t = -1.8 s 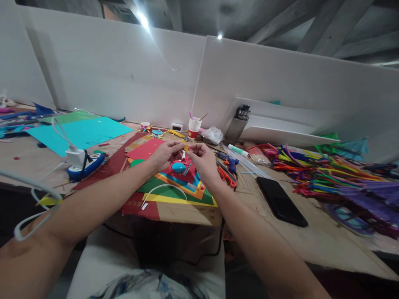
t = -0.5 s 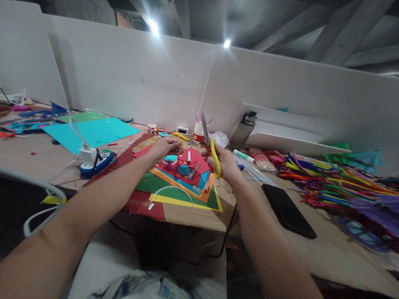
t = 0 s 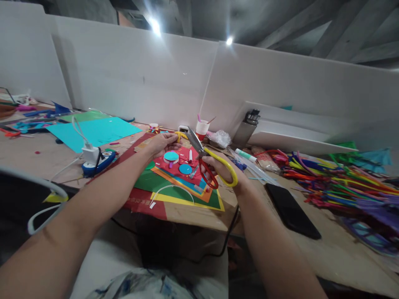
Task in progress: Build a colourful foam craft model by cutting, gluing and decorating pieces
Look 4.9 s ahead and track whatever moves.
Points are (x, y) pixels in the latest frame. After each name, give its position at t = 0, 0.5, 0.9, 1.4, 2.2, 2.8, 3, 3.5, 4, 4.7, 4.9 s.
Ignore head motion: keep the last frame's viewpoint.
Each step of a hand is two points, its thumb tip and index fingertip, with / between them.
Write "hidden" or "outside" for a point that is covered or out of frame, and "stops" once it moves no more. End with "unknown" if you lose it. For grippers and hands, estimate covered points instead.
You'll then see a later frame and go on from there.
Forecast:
scissors with yellow and red handles: (204, 155) (203, 157) (203, 158) (203, 157) (203, 158) (203, 157) (202, 157) (201, 157) (216, 148) (213, 144) (213, 145)
small yellow foam piece: (179, 135) (180, 136) (180, 135) (180, 135) (180, 135) (182, 136) (182, 136) (181, 136) (187, 142) (199, 152) (200, 154)
left hand: (177, 136)/(179, 139) (178, 136)/(181, 140) (180, 136)/(180, 141) (179, 136)/(180, 140) (180, 136)/(181, 141) (183, 139)/(183, 142) (184, 139)/(182, 142) (183, 139)/(182, 141) (188, 142)/(187, 146) (201, 154)/(198, 158) (204, 156)/(200, 157)
right hand: (202, 157)/(200, 163) (200, 160)/(201, 168) (199, 160)/(201, 168) (199, 160)/(203, 171) (198, 162)/(205, 170) (200, 159)/(204, 172) (199, 158)/(203, 172) (199, 159)/(198, 167) (203, 151)/(207, 143) (201, 149)/(207, 137) (202, 150)/(207, 139)

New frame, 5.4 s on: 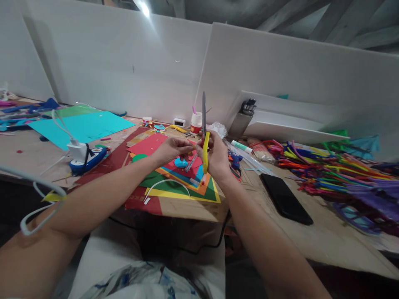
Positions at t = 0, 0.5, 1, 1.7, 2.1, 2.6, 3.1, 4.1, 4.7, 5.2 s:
scissors with yellow and red handles: (205, 137) (196, 147) (195, 148) (194, 148) (195, 148) (207, 137) (196, 140) (204, 138) (205, 138) (193, 151)
small yellow foam piece: (194, 146) (177, 129) (174, 129) (175, 130) (175, 129) (187, 147) (190, 152) (192, 143) (185, 134) (168, 125)
left hand: (198, 147)/(195, 152) (178, 135)/(181, 136) (175, 134)/(174, 136) (175, 134)/(175, 135) (176, 133)/(175, 135) (189, 147)/(188, 149) (193, 154)/(188, 156) (192, 143)/(187, 145) (186, 133)/(184, 135) (169, 127)/(169, 127)
right hand: (194, 144)/(200, 131) (193, 151)/(191, 142) (193, 155)/(188, 142) (194, 153)/(187, 145) (193, 153)/(187, 150) (195, 143)/(198, 132) (190, 151)/(192, 137) (193, 142)/(196, 133) (195, 138)/(196, 134) (186, 154)/(194, 162)

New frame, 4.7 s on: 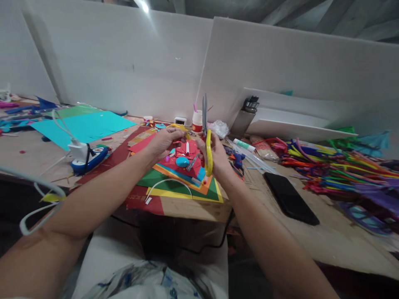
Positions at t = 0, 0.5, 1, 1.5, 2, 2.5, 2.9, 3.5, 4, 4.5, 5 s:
scissors with yellow and red handles: (207, 137) (195, 150) stops
small yellow foam piece: (186, 133) (169, 124) stops
left hand: (187, 132)/(186, 134) (170, 126)/(170, 126) stops
right hand: (197, 137)/(197, 132) (188, 153)/(196, 161) (188, 154)/(198, 164) (186, 156)/(196, 164) (186, 156)/(197, 164) (186, 156)/(198, 164) (187, 155)/(197, 164) (186, 155)/(189, 159) (185, 154)/(193, 163) (185, 154)/(194, 163) (185, 154)/(198, 164)

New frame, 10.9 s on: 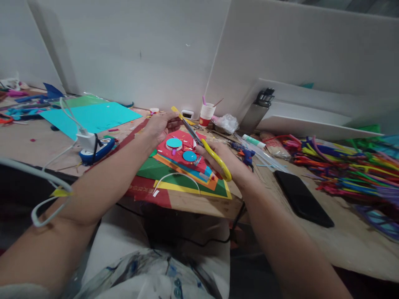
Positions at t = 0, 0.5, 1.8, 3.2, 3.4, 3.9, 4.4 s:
scissors with yellow and red handles: (202, 144) (202, 144) (201, 144) (227, 126) (226, 126) (221, 135) (213, 141)
small yellow foam piece: (176, 111) (176, 111) (175, 111) (207, 138) (202, 144) (189, 138) (183, 129)
left hand: (179, 113)/(177, 114) (179, 114)/(178, 114) (177, 114)/(176, 115) (211, 138)/(209, 144) (210, 138)/(204, 145) (196, 134)/(193, 135) (189, 128)/(189, 129)
right hand: (194, 147)/(205, 157) (194, 147)/(203, 156) (194, 151)/(200, 155) (207, 132)/(212, 123) (206, 132)/(211, 123) (207, 142)/(209, 137) (201, 146)/(208, 155)

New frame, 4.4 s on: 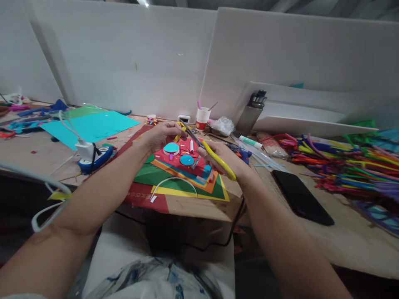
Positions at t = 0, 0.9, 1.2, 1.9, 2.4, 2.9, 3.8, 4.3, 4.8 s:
scissors with yellow and red handles: (204, 146) (202, 146) (201, 146) (201, 146) (204, 144) (212, 155) (231, 164) stops
small yellow foam piece: (178, 135) (178, 134) (177, 133) (177, 134) (177, 135) (182, 135) (190, 143) (194, 140) (186, 155)
left hand: (184, 134)/(183, 135) (183, 134)/(183, 135) (183, 132)/(182, 134) (182, 133)/(181, 134) (184, 133)/(181, 135) (187, 138)/(178, 141) (193, 139)/(187, 144) (195, 137)/(191, 144) (170, 144)/(160, 143)
right hand: (195, 151)/(203, 158) (194, 152)/(207, 159) (194, 152)/(207, 159) (193, 152)/(204, 158) (197, 147)/(202, 153) (216, 156)/(218, 155) (190, 147)/(190, 147) (192, 146)/(194, 149) (186, 159)/(187, 161)

